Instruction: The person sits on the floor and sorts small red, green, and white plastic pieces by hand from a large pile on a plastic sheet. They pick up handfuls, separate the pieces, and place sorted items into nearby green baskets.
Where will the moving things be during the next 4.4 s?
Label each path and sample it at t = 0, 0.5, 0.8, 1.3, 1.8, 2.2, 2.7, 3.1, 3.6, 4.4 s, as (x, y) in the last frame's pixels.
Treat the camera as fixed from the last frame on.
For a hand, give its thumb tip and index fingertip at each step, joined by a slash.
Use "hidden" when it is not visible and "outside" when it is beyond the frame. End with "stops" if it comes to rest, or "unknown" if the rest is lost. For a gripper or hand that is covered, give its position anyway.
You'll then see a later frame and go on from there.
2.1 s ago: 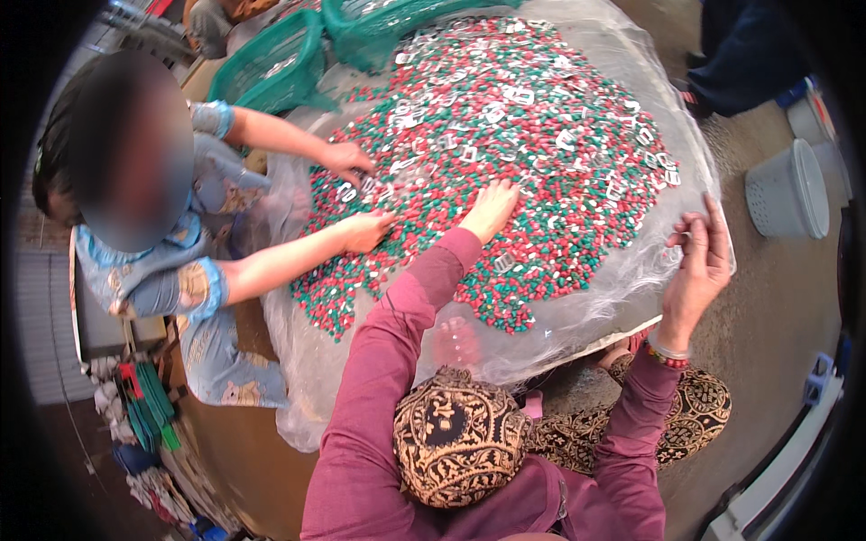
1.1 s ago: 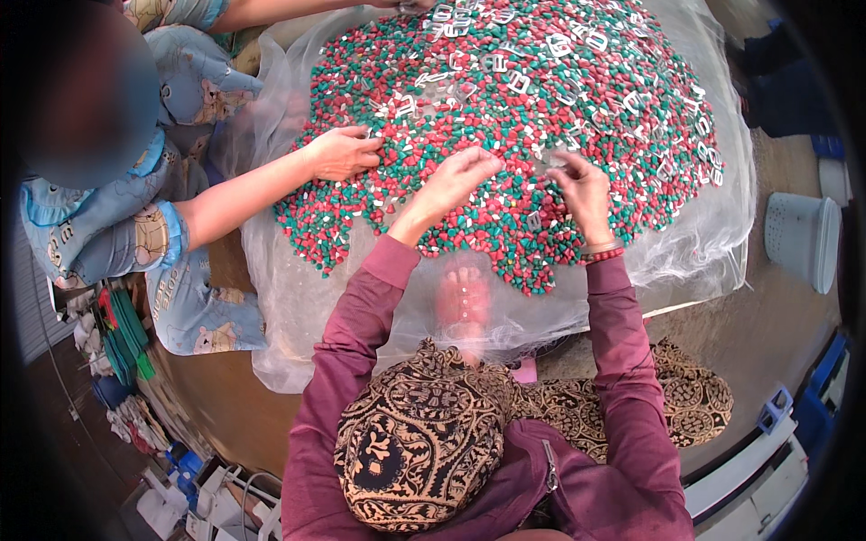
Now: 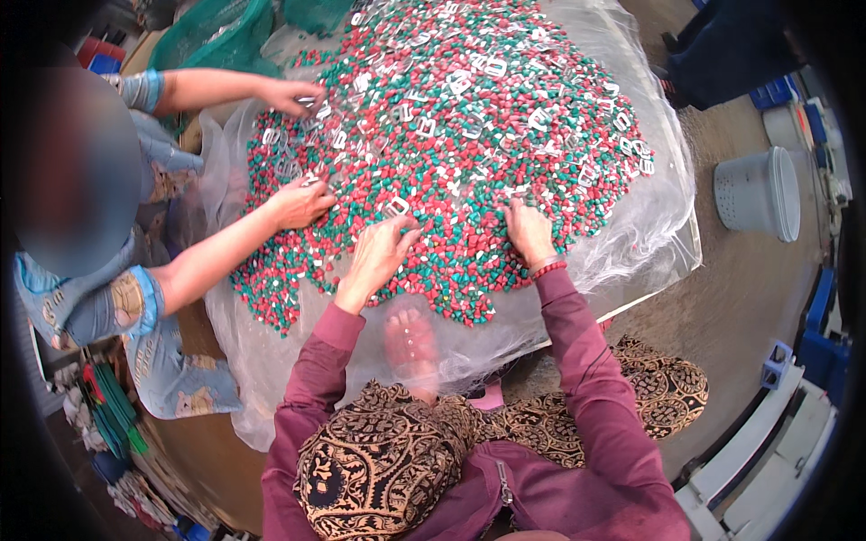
bunch of silver metal buckles: (514, 203) (539, 269) (568, 243) (525, 202) (532, 209) (523, 197) (558, 193) (557, 229) (430, 222) hidden
left hand: (417, 231)/(412, 225) (493, 230)/(500, 216) (503, 229)/(504, 225) (385, 190)/(388, 207) (481, 172)/(485, 171) (480, 186)/(479, 184) (443, 192)/(446, 179) (471, 198)/(469, 196) (425, 212)/(446, 212) (444, 161)/(447, 156)
right hand: (505, 207)/(515, 209) (545, 243)/(535, 255) (579, 226)/(566, 227) (524, 199)/(527, 197) (527, 206)/(523, 197) (520, 198)/(522, 191) (543, 190)/(542, 195) (575, 211)/(572, 229) (427, 223)/(420, 208) (619, 207)/(628, 178)

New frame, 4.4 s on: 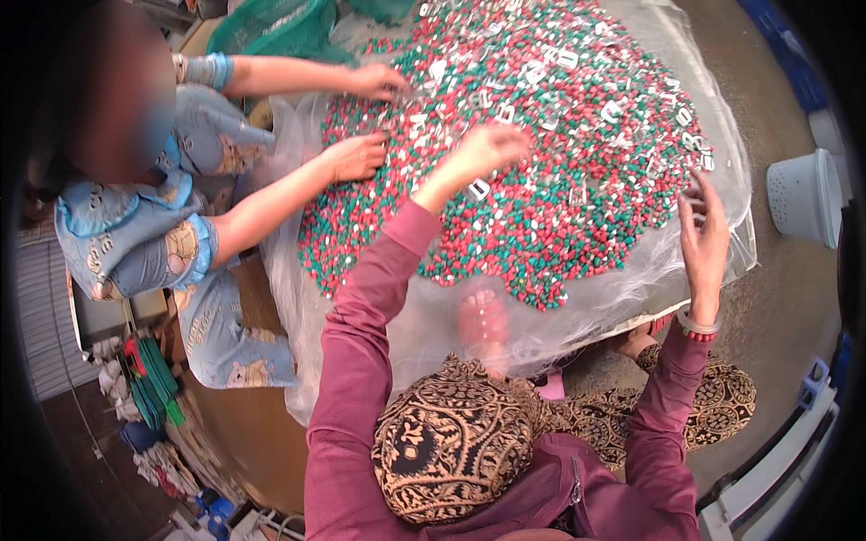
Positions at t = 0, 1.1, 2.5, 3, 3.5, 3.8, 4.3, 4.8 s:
bunch of silver metal buckles: hidden hidden (431, 245) (438, 247) (473, 228) (490, 218) (454, 220) (473, 229)
bunch of silver metal buckles: hidden hidden hidden (519, 182) (578, 195) (570, 184) (572, 218) (573, 236)
left hand: (522, 148)/(523, 145) (507, 198)/(510, 196) (432, 219)/(434, 220) (436, 217)/(448, 222) (500, 231)/(483, 220) (502, 224)/(486, 215) (461, 193)/(466, 208) (477, 215)/(487, 201)
right hand: (683, 198)/(690, 171) (582, 183)/(580, 169) (646, 150)/(653, 143) (519, 190)/(525, 164) (571, 196)/(562, 187) (563, 187)/(561, 185) (580, 201)/(568, 209) (583, 229)/(572, 215)

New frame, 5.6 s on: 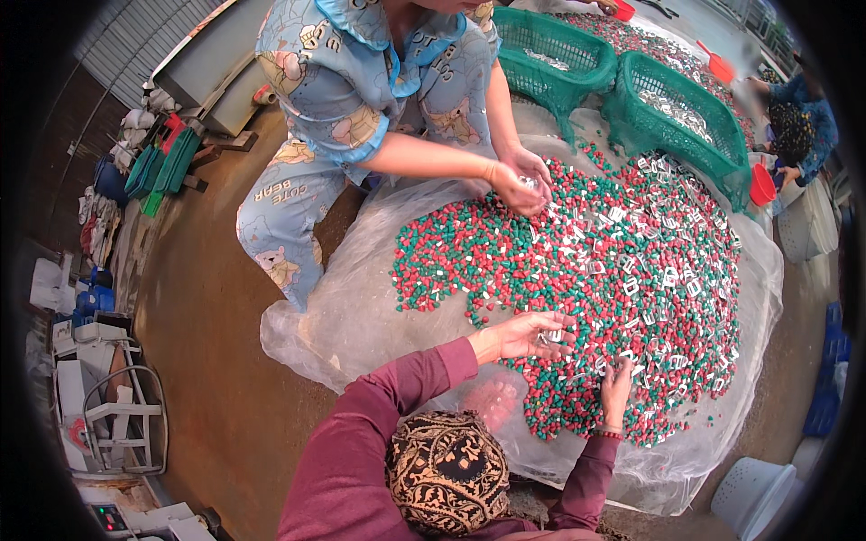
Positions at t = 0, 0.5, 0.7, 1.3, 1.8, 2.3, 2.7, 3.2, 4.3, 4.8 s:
bunch of silver metal buckles: (552, 335) (551, 340) (549, 340) (565, 334) (567, 331) (586, 401) hidden hidden hidden hidden
bunch of silver metal buckles: (616, 368) (606, 364) (610, 365) (620, 397) (582, 397) (612, 422) (634, 440) (641, 442) (629, 430) (588, 407)
left hand: (560, 320)/(572, 318) (566, 328)/(571, 328) (562, 327)/(566, 327) (568, 311)/(589, 313) (574, 309)/(592, 311) (594, 410)/(610, 400) (539, 360)/(535, 353) (606, 368)/(619, 365) (597, 364)/(602, 359) (596, 391)/(606, 379)
right hand: (609, 367)/(618, 361) (603, 362)/(616, 351) (608, 360)/(615, 356) (644, 390)/(635, 381) (619, 389)/(600, 363) (595, 384)/(589, 370) (655, 428)/(653, 423) (661, 442)/(657, 434) (644, 422)/(648, 415) (619, 408)/(609, 378)

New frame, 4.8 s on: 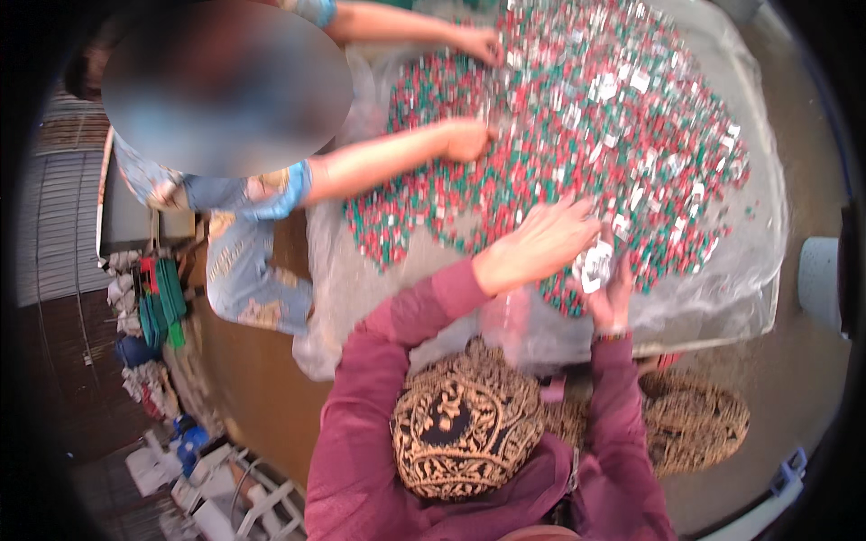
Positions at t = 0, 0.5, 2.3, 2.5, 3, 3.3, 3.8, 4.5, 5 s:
left hand: (584, 247)/(588, 229) (525, 132)/(525, 114) (563, 262)/(578, 252) (560, 235)/(571, 226) (502, 195)/(502, 184) (531, 199)/(529, 196) (552, 201)/(546, 202) (591, 233)/(600, 220) (498, 225)/(500, 213)
right hand: (627, 250)/(600, 224) (630, 246)/(611, 239) (722, 95)/(713, 83) (666, 200)/(664, 182) (566, 231)/(565, 225) (644, 233)/(646, 220) (611, 233)/(622, 228) (618, 237)/(627, 231) (668, 247)/(667, 247)

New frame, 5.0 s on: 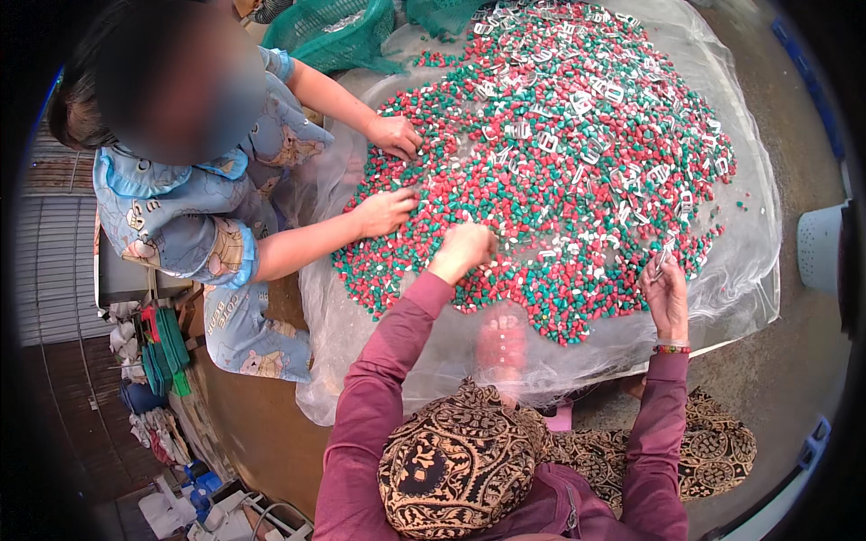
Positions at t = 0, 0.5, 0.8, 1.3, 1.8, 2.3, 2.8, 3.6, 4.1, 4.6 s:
bunch of small silver metal pieces: hidden hidden hidden (514, 285) (540, 273) (529, 268) (493, 259) (555, 296) (491, 246) (515, 245)
left hand: (489, 261)/(490, 248) (538, 263)/(545, 253) (549, 265)/(544, 253) (517, 267)/(517, 280) (539, 244)/(562, 262) (530, 249)/(542, 250) (495, 236)/(512, 236) (548, 255)/(572, 271) (490, 216)/(503, 226) (589, 246)/(587, 240)
right hand: (662, 260)/(662, 260) (647, 243)/(647, 263) (615, 243)/(619, 234) (611, 246)/(623, 242) (592, 256)/(599, 251) (683, 231)/(695, 228) (564, 275)/(580, 237) (590, 271)/(596, 255) (569, 264)/(574, 242) (642, 275)/(642, 269)

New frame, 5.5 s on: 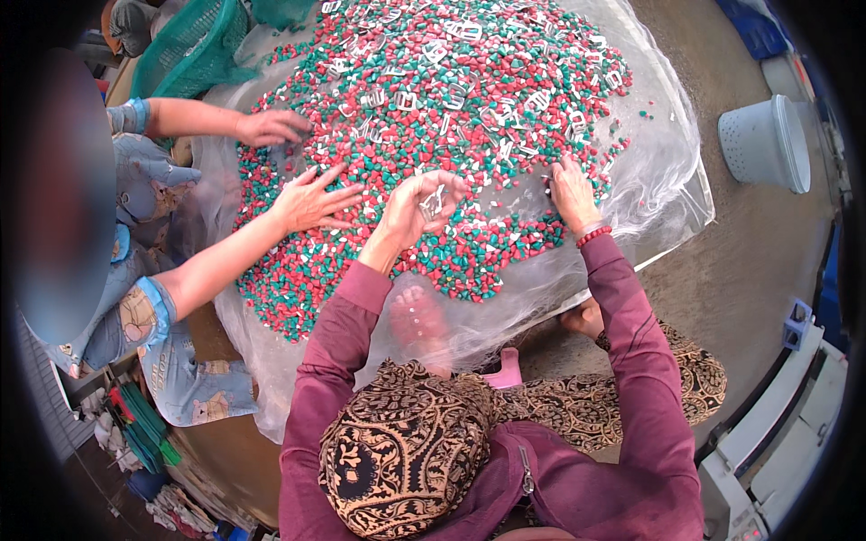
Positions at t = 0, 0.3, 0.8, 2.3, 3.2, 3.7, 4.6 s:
bunch of small silver metal pieces: (433, 203) hidden hidden hidden (432, 226) (402, 226) (414, 238)
left hand: (437, 173)/(460, 183) (532, 157)/(527, 152) (475, 177)/(471, 179) (517, 177)/(518, 171) (437, 186)/(432, 212) (396, 189)/(417, 196) (415, 202)/(428, 209)
right hand: (556, 181)/(558, 173) (541, 216)/(543, 203) (598, 160)/(598, 164) (521, 213)/(528, 212) (621, 160)/(628, 166) (608, 150)/(610, 139) (581, 146)/(579, 138)

